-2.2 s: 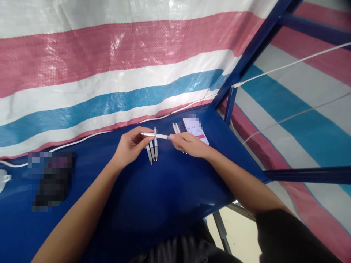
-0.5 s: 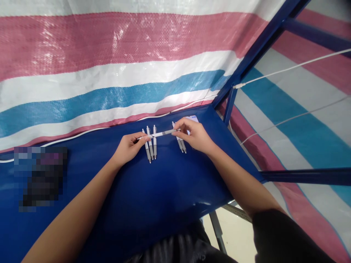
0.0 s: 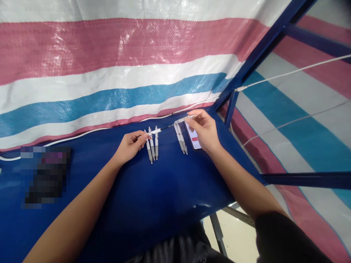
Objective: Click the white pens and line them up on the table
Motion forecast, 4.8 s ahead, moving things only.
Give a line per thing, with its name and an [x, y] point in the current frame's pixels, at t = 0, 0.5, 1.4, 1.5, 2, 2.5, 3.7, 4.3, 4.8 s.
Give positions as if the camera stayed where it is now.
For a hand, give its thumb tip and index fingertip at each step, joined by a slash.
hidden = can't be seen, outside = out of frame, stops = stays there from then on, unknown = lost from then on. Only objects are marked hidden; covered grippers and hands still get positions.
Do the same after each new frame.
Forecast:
white pen with grey grip: [161, 129] [160, 129] [162, 137] [162, 138] [161, 135] [161, 139] [162, 139] [167, 144] [171, 123]
left hand: [150, 133]/[151, 141] [149, 132]/[150, 140] [155, 140]/[153, 144] [155, 139]/[153, 144] [152, 137]/[151, 143] [149, 139]/[146, 149] [154, 142]/[152, 144] [160, 145]/[158, 144] [166, 125]/[160, 131]
right hand: [184, 117]/[188, 115] [186, 117]/[190, 115] [174, 126]/[183, 142] [171, 131]/[179, 139] [173, 136]/[180, 140] [173, 140]/[171, 137] [172, 135]/[183, 146] [173, 140]/[186, 146] [184, 124]/[188, 131]

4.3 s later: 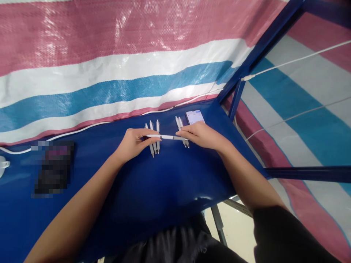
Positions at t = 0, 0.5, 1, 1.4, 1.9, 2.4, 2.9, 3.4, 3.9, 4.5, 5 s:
white pen with grey grip: [168, 137] [172, 115] [166, 113] [164, 113] [168, 118] [172, 125] [174, 125] [178, 127] stops
left hand: [161, 139]/[159, 138] [167, 118]/[161, 125] [171, 117]/[166, 121] [172, 112]/[167, 117] [172, 109]/[164, 101] [174, 116]/[169, 106] [175, 118]/[168, 109] [179, 120]/[174, 110] [177, 119]/[173, 109] [177, 119]/[171, 110] [179, 121]/[174, 111]
right hand: [174, 134]/[187, 139] [186, 116]/[190, 124] [187, 116]/[191, 122] [183, 118]/[182, 126] [181, 114]/[181, 125] [186, 112]/[187, 121] [192, 107]/[191, 118] [195, 105]/[193, 118] [193, 107]/[191, 119] [202, 101]/[195, 116] [200, 104]/[194, 119]

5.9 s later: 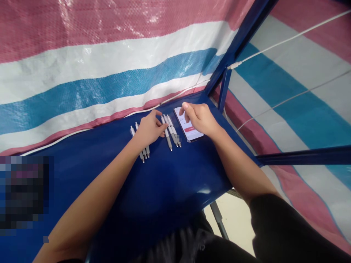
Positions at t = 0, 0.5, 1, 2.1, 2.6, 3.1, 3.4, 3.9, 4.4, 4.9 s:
white pen with grey grip: [141, 154] [141, 154] [145, 123] [151, 133] [156, 138] [158, 133] [157, 135] [153, 131] [152, 130] [149, 128]
left hand: [168, 126]/[164, 117] [147, 123]/[140, 125] [141, 103]/[132, 111] [142, 137]/[144, 131] [145, 144]/[141, 144] [149, 143]/[149, 133] [147, 141]/[148, 138] [142, 137]/[144, 135] stops
right hand: [183, 103]/[181, 118] [173, 112]/[176, 125] [150, 141]/[158, 128] [155, 132]/[172, 141] [158, 141]/[175, 143] [158, 119]/[179, 131] [158, 124]/[178, 136] [161, 132]/[168, 130] [164, 128]/[169, 127] [167, 119]/[173, 112]

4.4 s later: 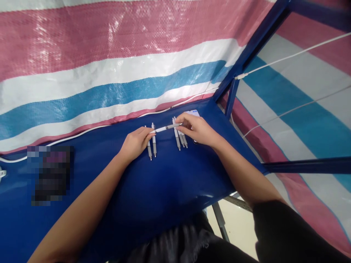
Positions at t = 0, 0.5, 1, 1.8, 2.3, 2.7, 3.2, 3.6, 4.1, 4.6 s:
white pen with grey grip: [163, 129] [162, 126] [161, 126] [164, 129] [165, 131] [166, 130] [154, 116] [157, 125] [159, 127] [165, 127]
left hand: [154, 134]/[155, 133] [153, 132]/[155, 133] [152, 131]/[154, 133] [156, 134]/[158, 133] [157, 135]/[159, 135] [157, 132]/[156, 128] [148, 101]/[145, 101] [156, 112]/[151, 106] [157, 112]/[153, 108] [165, 113]/[164, 109]
right hand: [174, 127]/[179, 127] [179, 119]/[183, 114] [183, 114]/[190, 109] [171, 129]/[177, 125] [172, 127]/[181, 132] [173, 122]/[184, 136] [169, 133]/[169, 136] [167, 142]/[167, 140] [176, 131]/[177, 131] [171, 145]/[183, 138]

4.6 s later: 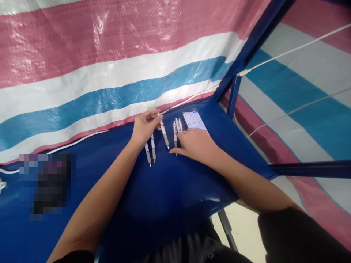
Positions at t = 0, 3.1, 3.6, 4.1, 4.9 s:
white pen with grey grip: [163, 131] [171, 139] [172, 139] [169, 140] [169, 140]
white pen with grey grip: [148, 152] [148, 152] [148, 152] [148, 152] [140, 130]
left hand: [163, 116]/[161, 112] [172, 123]/[170, 121] [172, 122]/[170, 121] [166, 119]/[160, 114] [133, 113]/[128, 114]

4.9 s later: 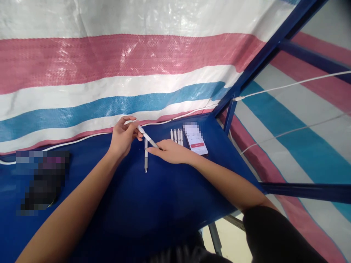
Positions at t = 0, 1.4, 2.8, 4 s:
white pen with grey grip: [146, 136] [156, 137] [150, 133] [154, 138]
left hand: [141, 120]/[135, 120] [143, 141]/[145, 145] [140, 138]/[143, 145] [142, 141]/[143, 145]
right hand: [141, 150]/[161, 156] [162, 135]/[168, 138] [171, 117]/[173, 115] [157, 138]/[163, 136]

